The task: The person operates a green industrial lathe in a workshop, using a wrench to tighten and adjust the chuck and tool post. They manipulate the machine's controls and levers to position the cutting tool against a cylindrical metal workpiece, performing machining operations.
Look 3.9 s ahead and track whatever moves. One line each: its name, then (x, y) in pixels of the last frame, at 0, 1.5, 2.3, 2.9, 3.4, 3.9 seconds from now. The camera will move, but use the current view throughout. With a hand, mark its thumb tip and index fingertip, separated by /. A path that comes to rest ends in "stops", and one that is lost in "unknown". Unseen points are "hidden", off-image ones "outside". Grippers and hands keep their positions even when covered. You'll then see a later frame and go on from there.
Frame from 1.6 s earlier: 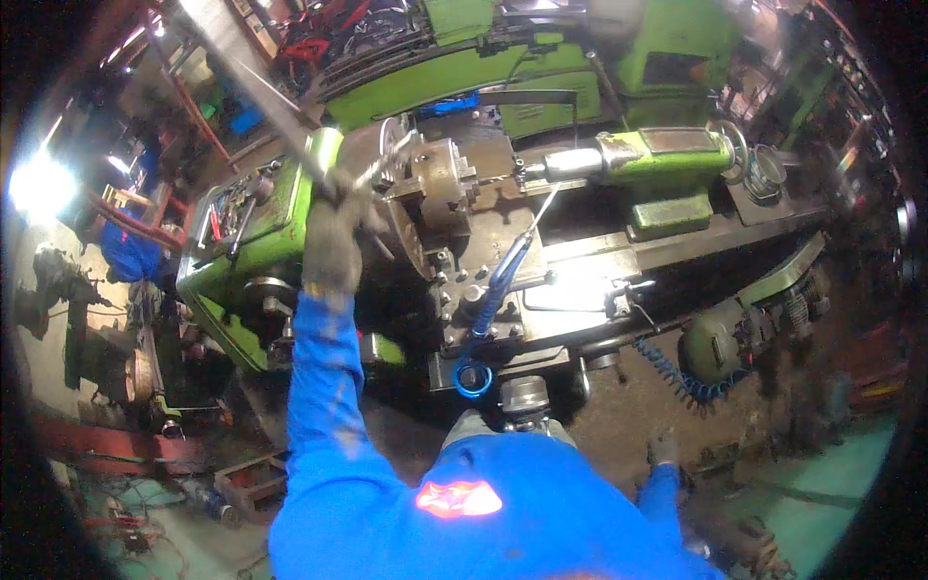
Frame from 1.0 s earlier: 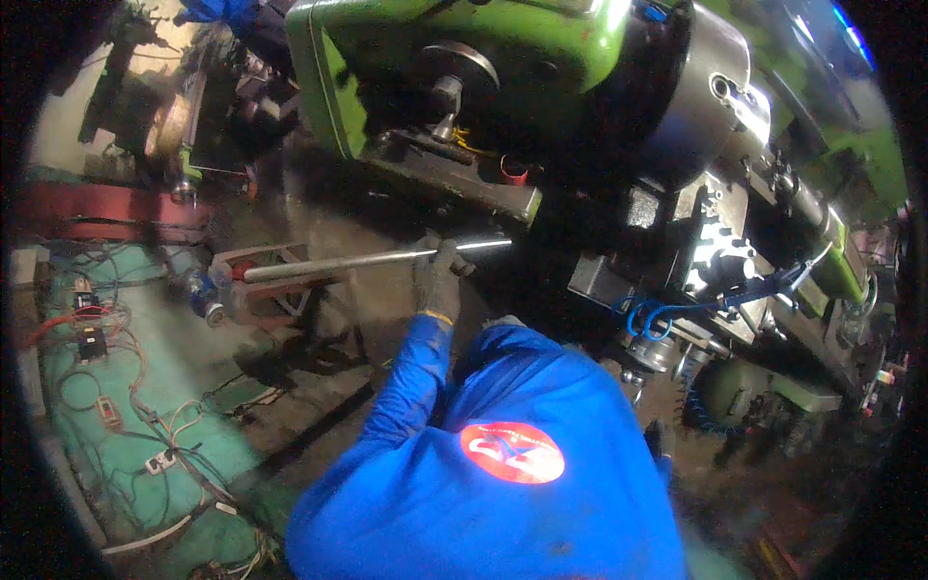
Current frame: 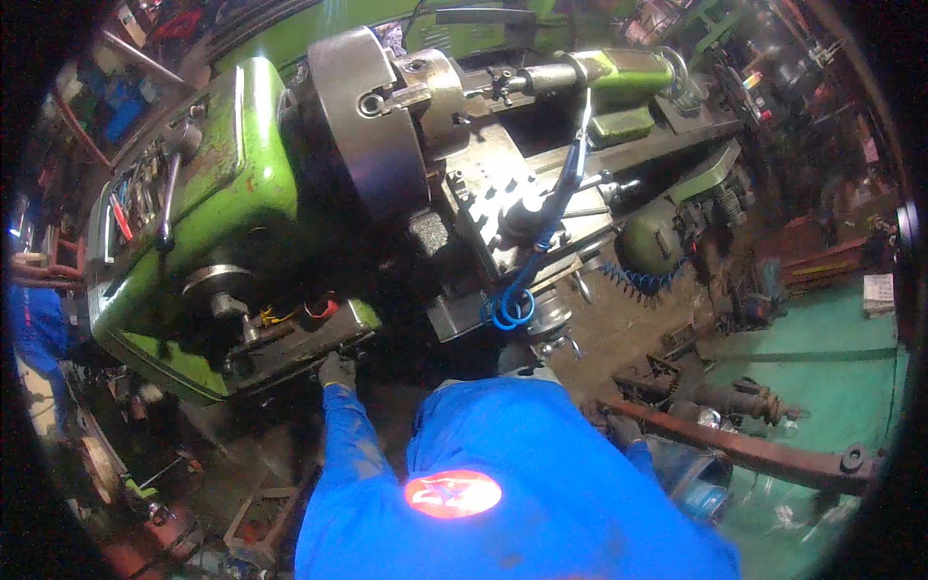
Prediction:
small steel T-handle wrench: hidden hidden (608, 217) (683, 220) (549, 168) (500, 173)
left hand: (332, 350)/(336, 353) (512, 208)/(496, 198) (455, 224)/(456, 222) (459, 227)/(444, 220) (433, 250)/(416, 268) (440, 269)/(426, 286)
right hand: (604, 426)/(603, 418) (556, 217)/(557, 216) (613, 219)/(600, 214) (675, 174)/(669, 170) (524, 127)/(516, 123) (483, 145)/(467, 155)

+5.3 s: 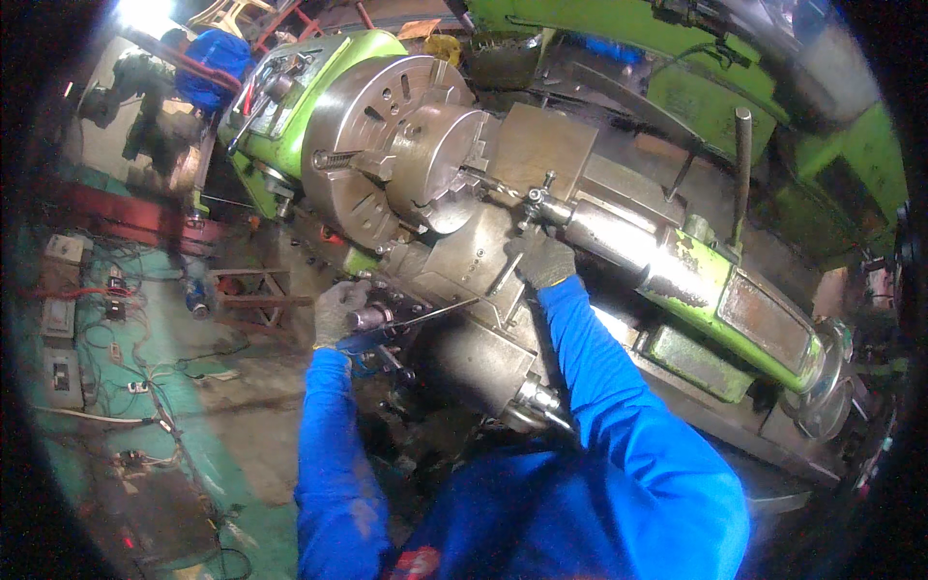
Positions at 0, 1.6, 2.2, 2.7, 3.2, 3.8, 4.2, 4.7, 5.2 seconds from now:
small steel T-handle wrench: (512, 265) (583, 234) (579, 175) (580, 167) (565, 181) (552, 187) (602, 146) (551, 149) (575, 220)
left hand: (365, 290)/(362, 287) (386, 272)/(378, 269) (388, 269)/(380, 265) (386, 269)/(378, 264) (384, 272)/(376, 269) stops
right hand: (543, 214)/(527, 210) (546, 197)/(566, 182) (558, 183)/(564, 160) (573, 174)/(567, 153) (553, 180)/(569, 159) (548, 176)/(560, 154) (537, 157)/(556, 148) (521, 149)/(545, 132) (537, 189)/(550, 171)

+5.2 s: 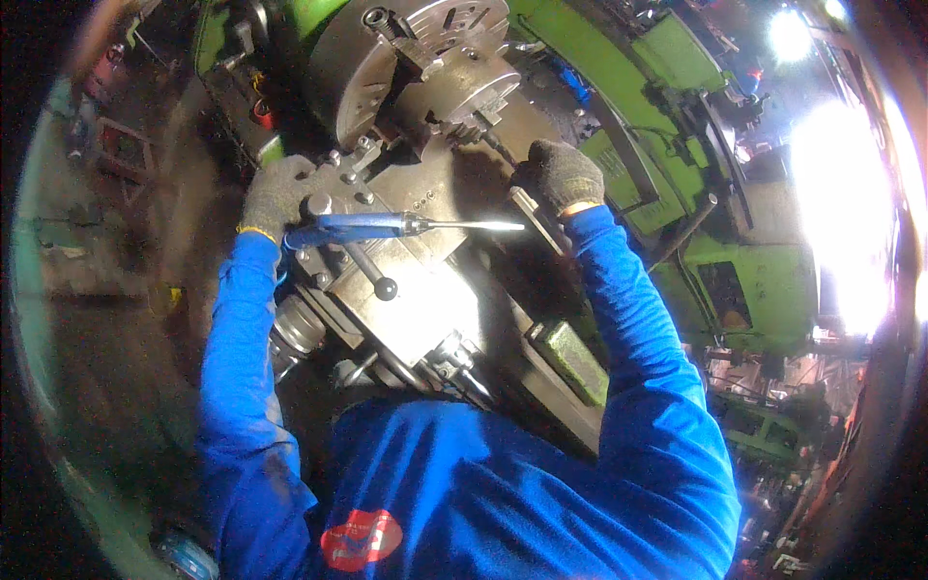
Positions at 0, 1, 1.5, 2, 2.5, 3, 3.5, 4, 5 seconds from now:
small steel T-handle wrench: (539, 210) (552, 155) (565, 191) (463, 198) (468, 207) (474, 239) (485, 240) (476, 231) (487, 234)
left hand: (321, 175)/(307, 173) (325, 178)/(307, 174) (308, 176)/(297, 170) (306, 174)/(290, 167) (303, 172)/(290, 170) (310, 173)/(300, 175) (302, 172)/(290, 168) (301, 176)/(289, 167) (298, 180)/(292, 176)
right hand: (523, 170)/(536, 162) (549, 162)/(539, 160) (555, 178)/(548, 168) (480, 190)/(475, 188) (472, 184)/(472, 185) (482, 190)/(478, 201) (487, 195)/(483, 202) (467, 191)/(466, 195) (486, 195)/(483, 199)

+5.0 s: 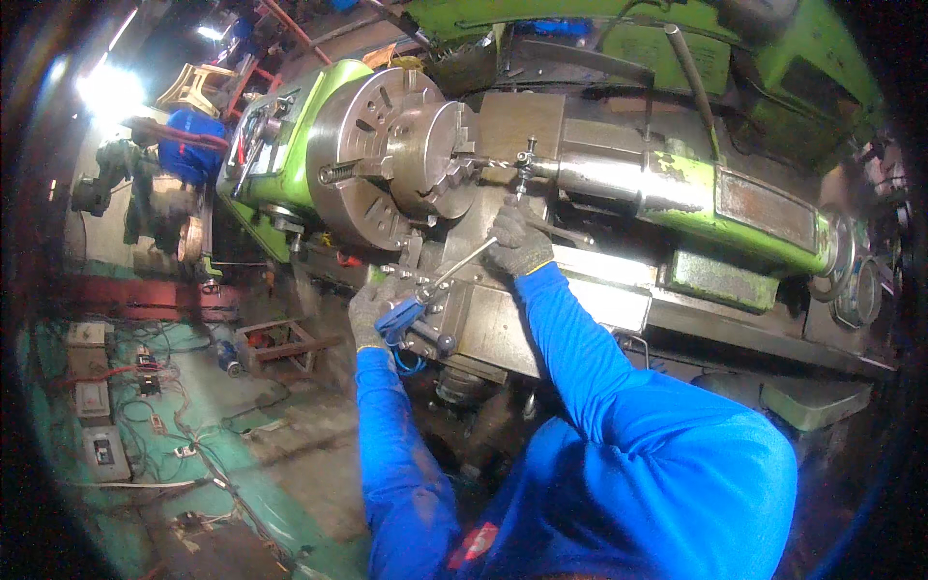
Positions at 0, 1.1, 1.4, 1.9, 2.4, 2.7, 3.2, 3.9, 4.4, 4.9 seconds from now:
small steel T-handle wrench: (548, 229) (514, 215) (548, 230) (726, 234) (755, 205) stops
left hand: (393, 288)/(389, 287) (394, 281)/(387, 285) (399, 285)/(389, 283) (371, 367)/(374, 368) (553, 226)/(535, 225) (541, 178)/(529, 190) (539, 178)/(545, 177) (529, 173)/(548, 177) (534, 172)/(544, 178) (523, 166)/(549, 175)
right hand: (525, 200)/(522, 207) (522, 196)/(514, 199) (535, 210)/(532, 217) (780, 171)/(781, 158) (691, 152)/(696, 134) (698, 158)/(700, 132) (696, 156)/(703, 132) stops

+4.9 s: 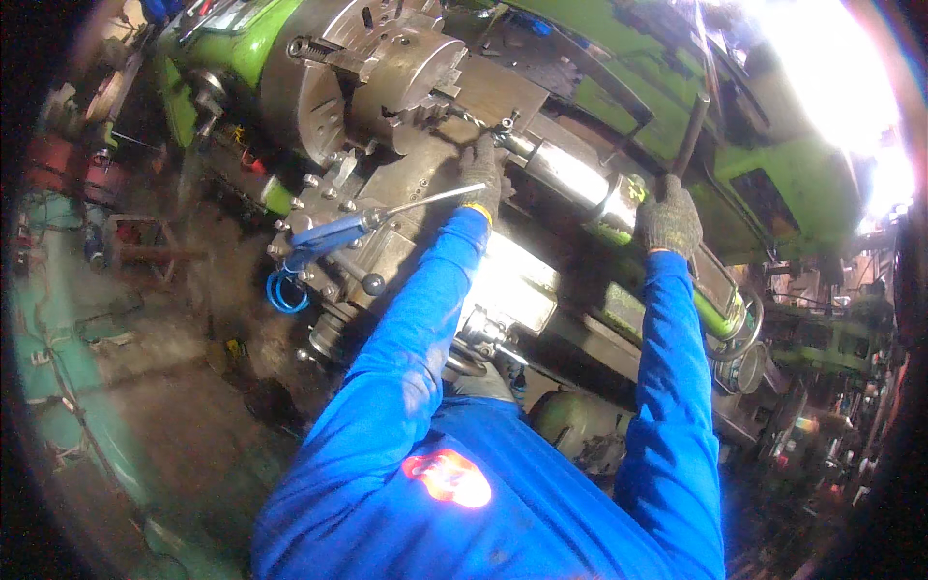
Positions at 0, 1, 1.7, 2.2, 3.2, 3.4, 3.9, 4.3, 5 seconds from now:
small steel T-handle wrench: (692, 261) (687, 260) (688, 260) (687, 260) (692, 267) (634, 269) (499, 274) (441, 212) (438, 180)
left hand: (487, 134)/(506, 153) (482, 145)/(489, 157) (471, 138)/(484, 153) (476, 135)/(491, 156) (459, 148)/(474, 163) (461, 162)/(464, 172) (445, 275)/(431, 257) (378, 299)/(381, 281) (378, 289)/(389, 268)
right hand: (653, 193)/(665, 183) (655, 191)/(660, 189) (655, 189)/(659, 191) (656, 189)/(661, 192) (660, 185)/(665, 182) (692, 191)/(697, 178) (503, 201)/(493, 204) (450, 179)/(449, 177) (453, 155)/(459, 157)

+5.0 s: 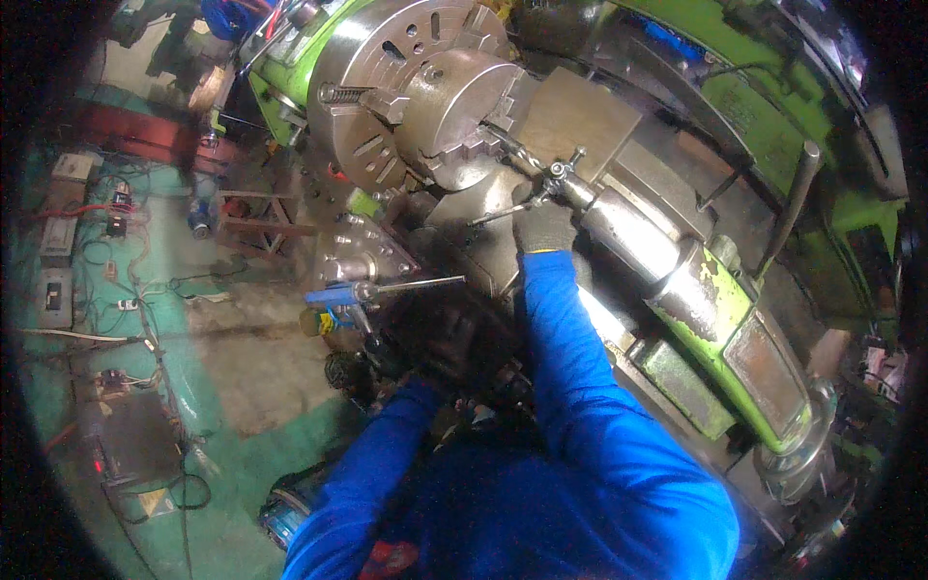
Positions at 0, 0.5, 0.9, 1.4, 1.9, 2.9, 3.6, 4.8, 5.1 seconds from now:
small steel T-handle wrench: (508, 212) (513, 217) (542, 198) (519, 218) (558, 241) (519, 209) (526, 235) (543, 221) (539, 217)
left hand: (410, 329)/(419, 314) (478, 322)/(473, 302) (479, 326)/(475, 305) (486, 332)/(482, 312) stops
right hand: (523, 186)/(534, 186) (527, 203)/(537, 191) (538, 210)/(542, 206) (536, 203)/(544, 196) (565, 203)/(555, 200) (533, 204)/(528, 200) (546, 196)/(537, 197) (543, 219)/(542, 201) (528, 221)/(534, 198)

